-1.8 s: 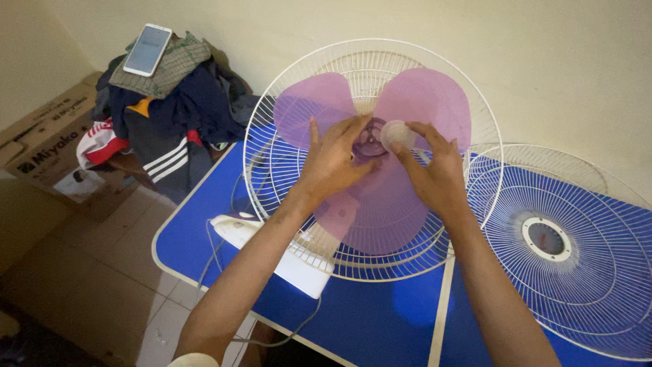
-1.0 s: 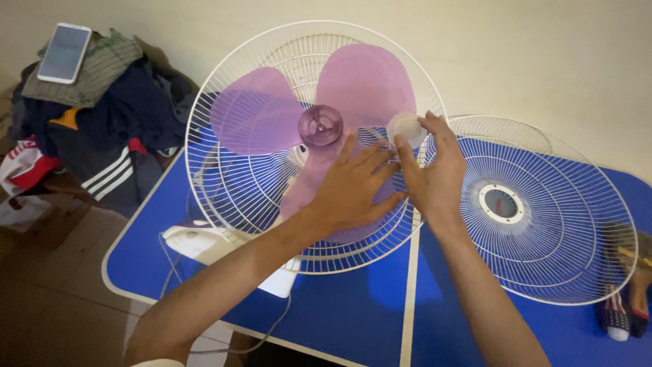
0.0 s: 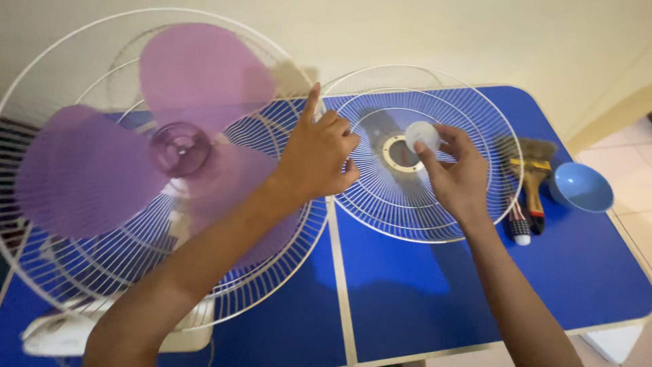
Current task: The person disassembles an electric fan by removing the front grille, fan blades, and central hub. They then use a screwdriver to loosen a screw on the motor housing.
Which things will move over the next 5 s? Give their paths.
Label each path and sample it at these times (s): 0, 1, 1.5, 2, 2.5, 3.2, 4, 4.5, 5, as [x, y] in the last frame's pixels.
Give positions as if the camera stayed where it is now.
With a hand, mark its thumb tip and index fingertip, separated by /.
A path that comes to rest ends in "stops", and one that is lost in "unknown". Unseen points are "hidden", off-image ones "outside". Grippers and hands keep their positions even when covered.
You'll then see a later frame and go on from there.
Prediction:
translucent round blade cap: [422, 137] [525, 169] [570, 211] [575, 227] [580, 229] [559, 234] stops
purple three-blade fan propeller: [181, 150] [181, 150] [181, 150] [181, 150] [181, 150] [181, 150] [146, 143] [149, 142] [134, 131]
left hand: [349, 165]/[345, 152] [504, 173]/[511, 154] [563, 203]/[563, 193] [553, 237]/[561, 231] [557, 241]/[561, 238] [422, 178]/[417, 153] [143, 186]/[98, 124] [144, 185]/[101, 124] [130, 179]/[75, 111]
right hand: [418, 146]/[436, 128] [525, 176]/[548, 161] [570, 219]/[594, 212] [575, 232]/[595, 228] [586, 226]/[605, 223] [419, 152]/[399, 144] [154, 171]/[148, 118] [126, 193]/[139, 119] [111, 184]/[119, 103]

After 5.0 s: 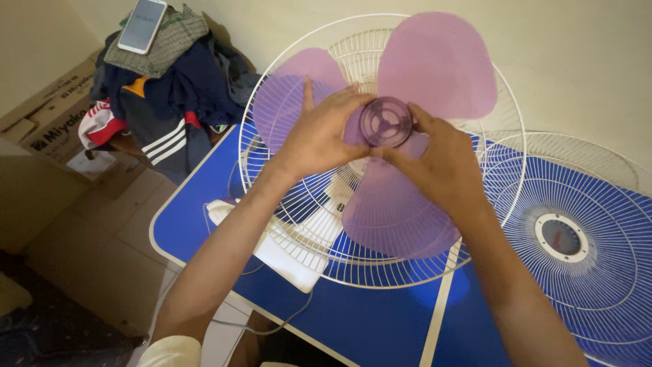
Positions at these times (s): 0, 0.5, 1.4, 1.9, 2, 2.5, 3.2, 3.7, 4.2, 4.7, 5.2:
purple three-blade fan propeller: [386, 122] [417, 103] [516, 93] [586, 140] [624, 156] outside [596, 239] [581, 236] [573, 229] stops
left hand: [376, 156]/[373, 95] [385, 140]/[388, 94] [422, 251]/[421, 239] [459, 241]/[470, 238] [486, 241]/[507, 237] [573, 214]/[553, 205] [538, 258]/[553, 225] [534, 259]/[546, 230] [645, 210]/outside [554, 122]/[567, 92] [347, 88]/[345, 71]
right hand: [376, 155]/[411, 102] [404, 135]/[442, 92] [491, 118]/[554, 90] [561, 165]/[625, 143] [597, 177]/outside outside [597, 256]/[633, 241] [584, 252]/[608, 241] [585, 239]/[577, 221] [485, 208]/[495, 185] [477, 162]/[518, 131]

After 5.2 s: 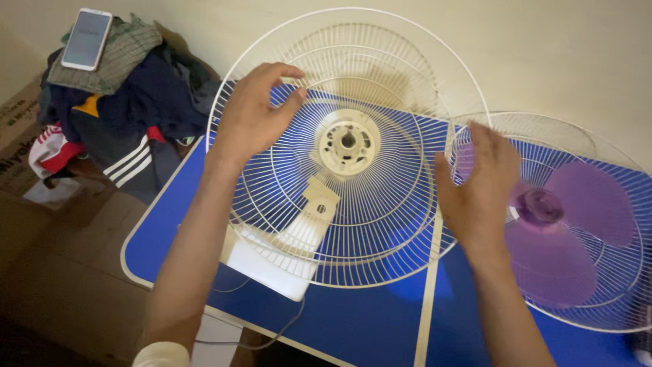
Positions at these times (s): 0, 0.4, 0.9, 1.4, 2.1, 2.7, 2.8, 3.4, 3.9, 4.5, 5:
left hand: [303, 95]/[300, 77] [323, 145]/[329, 139] [335, 155]/[344, 127] [330, 150]/[343, 129] [334, 154]/[339, 131] [333, 162]/[340, 132] [333, 164]/[339, 132] [332, 164]/[337, 133] [332, 163]/[335, 127] [331, 162]/[341, 119] [332, 164]/[338, 130]
right hand: [440, 159]/[475, 126] [339, 168]/[359, 125] [341, 161]/[366, 129] [344, 163]/[362, 133] [348, 163]/[365, 126] [341, 158]/[365, 131] [339, 157]/[364, 131] [341, 159]/[360, 130] [344, 162]/[365, 135] [360, 156]/[373, 131] [343, 164]/[367, 135]

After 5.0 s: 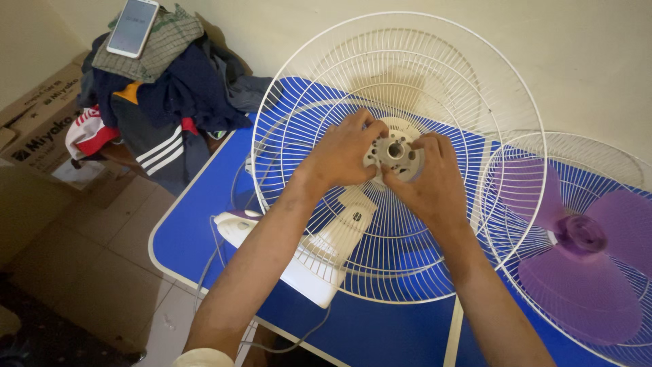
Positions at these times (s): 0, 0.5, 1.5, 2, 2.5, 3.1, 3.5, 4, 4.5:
left hand: [373, 171]/[383, 138] [373, 171]/[384, 127] [374, 176]/[395, 133] [371, 173]/[393, 133] [370, 174]/[392, 136] [373, 174]/[387, 136] [373, 175]/[391, 137] stops
right hand: [386, 172]/[414, 145] [400, 167]/[421, 140] [382, 173]/[411, 143] [388, 172]/[407, 141] [393, 175]/[408, 129] [387, 171]/[413, 131] [386, 172]/[415, 132] [384, 169]/[410, 149] [383, 166]/[408, 148]

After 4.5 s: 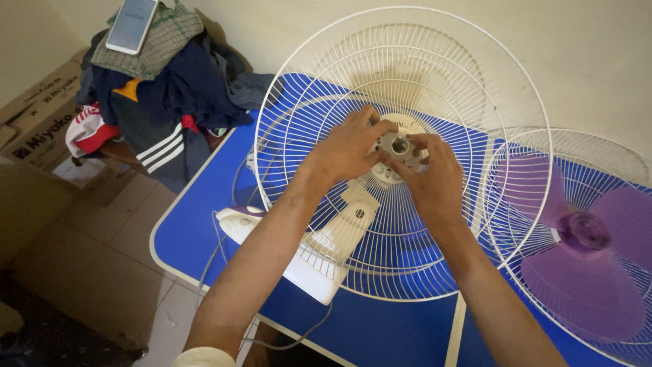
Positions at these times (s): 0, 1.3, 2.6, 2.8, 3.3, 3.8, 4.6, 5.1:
white plastic lock nut: [400, 148] [400, 143] [402, 145] [403, 145] [421, 134] [439, 122] [450, 136] [480, 163]
white wire rear fan grille: [399, 152] [402, 152] [401, 153] [402, 153] [402, 154] [401, 156] [404, 157] [412, 166]
left hand: [380, 158]/[395, 130] [379, 147]/[397, 126] [380, 161]/[399, 127] [373, 166]/[398, 126] [385, 186]/[396, 127] [385, 194]/[396, 128] [387, 194]/[399, 131] [395, 197]/[402, 140]
right hand: [385, 161]/[411, 144] [387, 159]/[413, 135] [389, 160]/[416, 127] [392, 158]/[417, 127] [407, 149]/[436, 118] [425, 135]/[452, 111] [474, 138]/[447, 135] [496, 168]/[482, 167]

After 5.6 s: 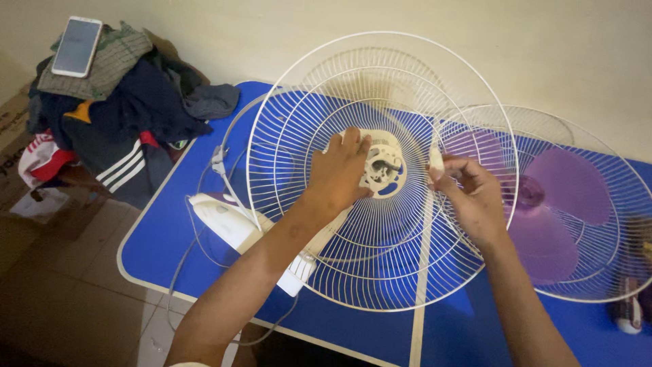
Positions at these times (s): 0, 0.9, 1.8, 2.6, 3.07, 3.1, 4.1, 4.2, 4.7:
white plastic lock nut: [436, 162] [485, 209] [580, 215] [559, 193] [560, 193] [559, 193] [544, 188] stops
white wire rear fan grille: [378, 165] [380, 188] [390, 191] stops
white fan body with motor and base: [285, 245] [289, 203] stops
left hand: [370, 197]/[367, 139] [379, 214]/[371, 158] [468, 205]/[478, 174] [549, 194]/[549, 185] [545, 189]/[547, 183] [544, 187]/[548, 182] [321, 122]/[311, 90] [309, 119]/[300, 93] [294, 123]/[300, 115]
right hand: [434, 172]/[435, 170] [471, 223]/[499, 195] [562, 225]/[594, 198] [545, 202]/[563, 179] [546, 203]/[569, 175] [546, 204]/[571, 175] [535, 275]/[564, 261] [518, 294]/[538, 282] [488, 297]/[488, 280]

